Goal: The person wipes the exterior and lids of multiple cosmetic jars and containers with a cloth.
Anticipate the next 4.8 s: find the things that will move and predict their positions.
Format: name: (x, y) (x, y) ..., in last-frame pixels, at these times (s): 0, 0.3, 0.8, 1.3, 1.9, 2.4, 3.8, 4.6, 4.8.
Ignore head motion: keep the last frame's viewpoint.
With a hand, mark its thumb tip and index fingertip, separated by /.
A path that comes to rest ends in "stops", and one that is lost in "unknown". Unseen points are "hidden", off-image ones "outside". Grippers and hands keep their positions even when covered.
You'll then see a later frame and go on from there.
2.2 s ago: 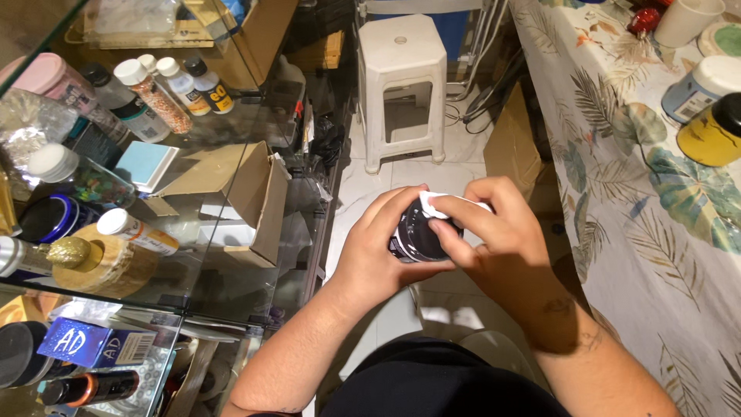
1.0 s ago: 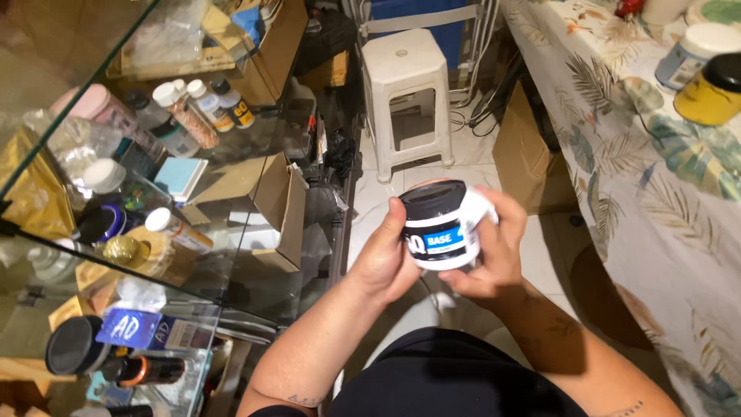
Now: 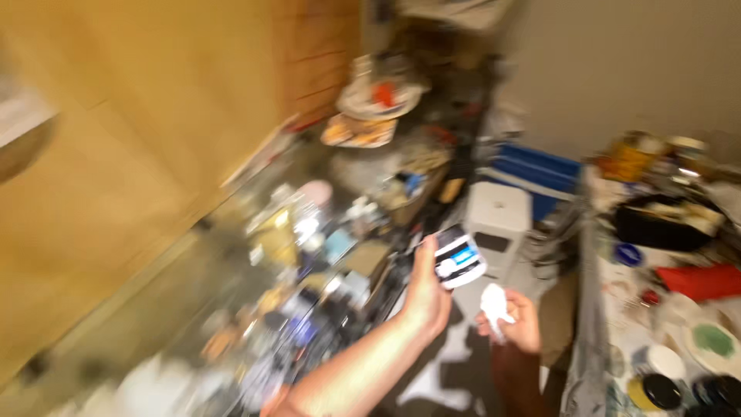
white BASE jar with black lid: (456, 257) outside outside outside outside outside outside hidden hidden
white wiping cloth: (496, 308) (436, 396) outside outside outside outside outside outside outside
left hand: (427, 242)/(440, 242) (310, 380)/(321, 359) outside outside outside outside outside outside outside
right hand: (495, 321)/(503, 292) (437, 403)/(430, 388) outside outside outside outside outside outside outside

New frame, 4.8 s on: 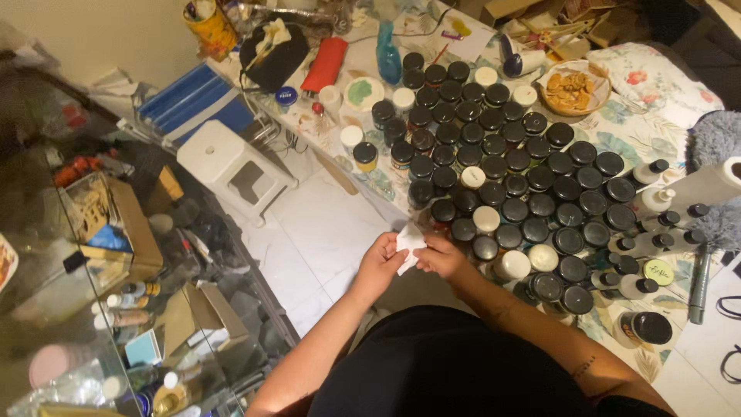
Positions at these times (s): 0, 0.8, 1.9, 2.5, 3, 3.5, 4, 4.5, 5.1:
white wiping cloth: (409, 244) (503, 214) (455, 155) (459, 162) (454, 165) (444, 160) (438, 163) (439, 168) (442, 172)
blue jar with black lid: (383, 114) (383, 114) (387, 115) (369, 76) (361, 119) (357, 112) stops
pale blue jar with white lid: (352, 138) (352, 138) (352, 138) (352, 138) (352, 138) (349, 130) (328, 96) (355, 86) (381, 107)
left hand: (409, 252)/(408, 240) (411, 206)/(414, 205) (380, 132)/(390, 108) (361, 76)/(363, 73) (363, 139)/(358, 116) (361, 142)/(340, 127) (317, 98)/(323, 86) (358, 95)/(347, 79) (382, 119)/(383, 97)
right hand: (414, 251)/(413, 244) (498, 212)/(499, 208) (450, 152)/(453, 153) (455, 162)/(457, 162) (450, 165)/(453, 164) (436, 160)/(440, 159) (432, 162)/(435, 163) (436, 167)/(440, 161) (440, 172)/(439, 166)

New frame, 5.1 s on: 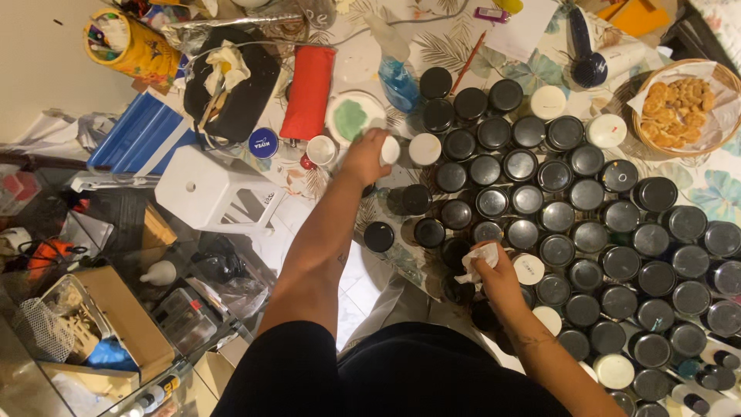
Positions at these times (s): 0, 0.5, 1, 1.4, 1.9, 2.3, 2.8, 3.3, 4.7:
white wiping cloth: (478, 261) (466, 262) (478, 282) (460, 274) (457, 271) (468, 261) (486, 274) (490, 277) (488, 297)
pale blue jar with white lid: (388, 151) (376, 138) stops
yellow jar with black lid: (379, 236) (379, 236) (362, 246) (353, 286) (326, 199) (328, 200) stops
teal-labelled jar with black lid: (413, 199) (413, 199) (413, 199) (413, 199) (413, 199) (413, 199) (411, 185) (376, 210) (352, 240)
orange-yellow jar with black lid: (430, 232) (430, 232) (430, 232) (430, 232) (430, 232) (430, 232) (430, 232) (430, 232) (405, 227)
left hand: (390, 168)/(388, 132) (386, 221)/(373, 197) (349, 255)/(355, 208) (338, 314)/(343, 236) (323, 216)/(339, 198) (353, 227)/(354, 180) (421, 183)/(403, 164) (387, 224)/(368, 188) (407, 230)/(400, 199)
right hand: (475, 261)/(474, 249) (463, 262)/(459, 254) (471, 284)/(468, 275) (454, 275)/(448, 268) (453, 271)/(447, 265) (464, 262)/(456, 256) (479, 274)/(473, 265) (483, 279)/(479, 270) (486, 297)/(478, 291)

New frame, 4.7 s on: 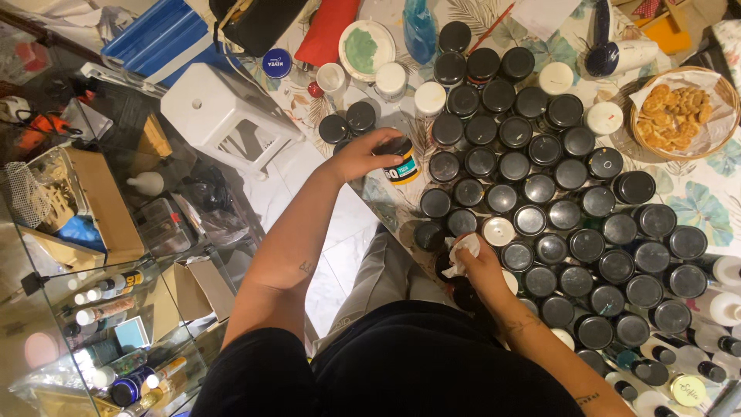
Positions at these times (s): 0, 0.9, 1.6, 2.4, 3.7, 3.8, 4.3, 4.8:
white wiping cloth: (462, 253) (466, 254) (472, 254) (465, 255) (478, 255) (483, 256) (482, 258) (493, 186)
orange-yellow jar with black lid: (399, 162) (374, 144) stops
red jar with black lid: (443, 167) (448, 171) (401, 163) (372, 175) stops
turquoise BASE jar with black lid: (435, 203) (435, 203) (435, 203) (435, 203) (439, 200) (433, 188) (413, 165) (430, 211)
left hand: (401, 163)/(401, 136) (451, 188)/(447, 151) (418, 148)/(384, 151) (379, 183)/(353, 161) (448, 219)/(441, 185) (443, 208)/(438, 174) (413, 146)/(420, 141) (428, 200)/(429, 175)
right hand: (460, 252)/(454, 245) (466, 254)/(462, 247) (467, 252)/(462, 245) (462, 255)/(456, 249) (476, 253)/(470, 244) (480, 255)/(476, 246) (477, 257)/(474, 249) (477, 178)/(488, 176)

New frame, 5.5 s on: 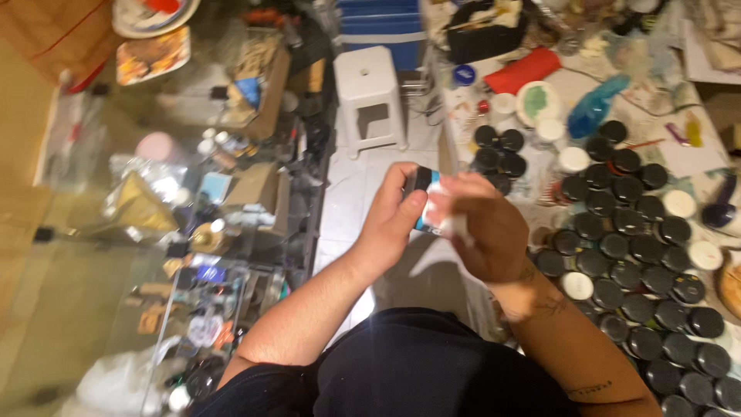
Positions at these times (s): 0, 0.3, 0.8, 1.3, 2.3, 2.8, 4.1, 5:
white wiping cloth: (442, 211) (288, 252) (76, 398) (100, 337) outside outside outside (360, 221)
turquoise BASE jar with black lid: (426, 199) (292, 262) (129, 349) (107, 370) outside outside outside (332, 278)
left hand: (421, 191)/(425, 176) (259, 250)/(286, 231) (97, 345)/(129, 317) (126, 386)/(72, 366) outside outside outside (336, 317)/(340, 229)
right hand: (448, 237)/(434, 215) (275, 298)/(272, 238) outside/(74, 410) (129, 376)/(103, 340) outside outside outside (368, 205)/(363, 206)

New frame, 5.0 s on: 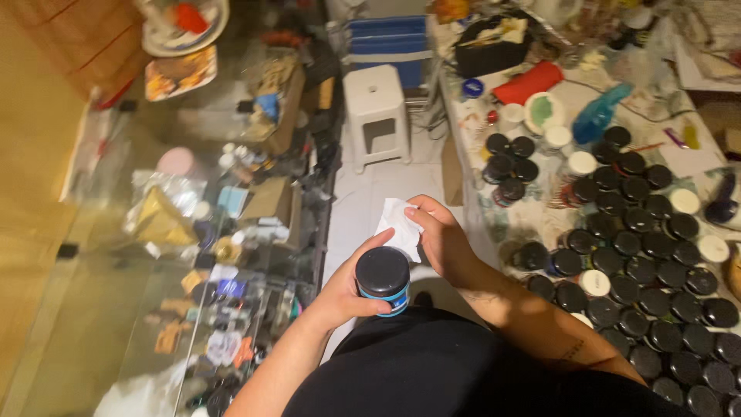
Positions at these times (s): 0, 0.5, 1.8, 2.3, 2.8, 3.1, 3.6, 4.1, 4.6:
white wiping cloth: (399, 226) (527, 81) (590, 21) outside outside (657, 12) (627, 22) (626, 14) (614, 11)
turquoise BASE jar with black lid: (383, 279) (504, 124) (556, 43) (585, 19) (602, 23) (596, 37) (574, 39) (574, 27) (566, 25)
blue spray bottle: (600, 114) (600, 114) (618, 87) (619, 87) (625, 110) (634, 106) (622, 108) (628, 86) (626, 93)
left hand: (391, 316)/(386, 232) (512, 146)/(511, 93) (555, 53)/(576, 24) (562, 44)/outside (574, 52)/outside (575, 55)/(634, 16) (559, 57)/(607, 27) (560, 41)/(606, 18) (554, 36)/(594, 17)
right hand: (407, 211)/(401, 212) (625, 122)/(625, 123) (628, 76)/(685, 61) (622, 56)/(642, 42) (632, 70)/(651, 53) (634, 68)/(655, 50) (623, 71)/(628, 66) (627, 55)/(648, 50) (629, 76)/(654, 71)

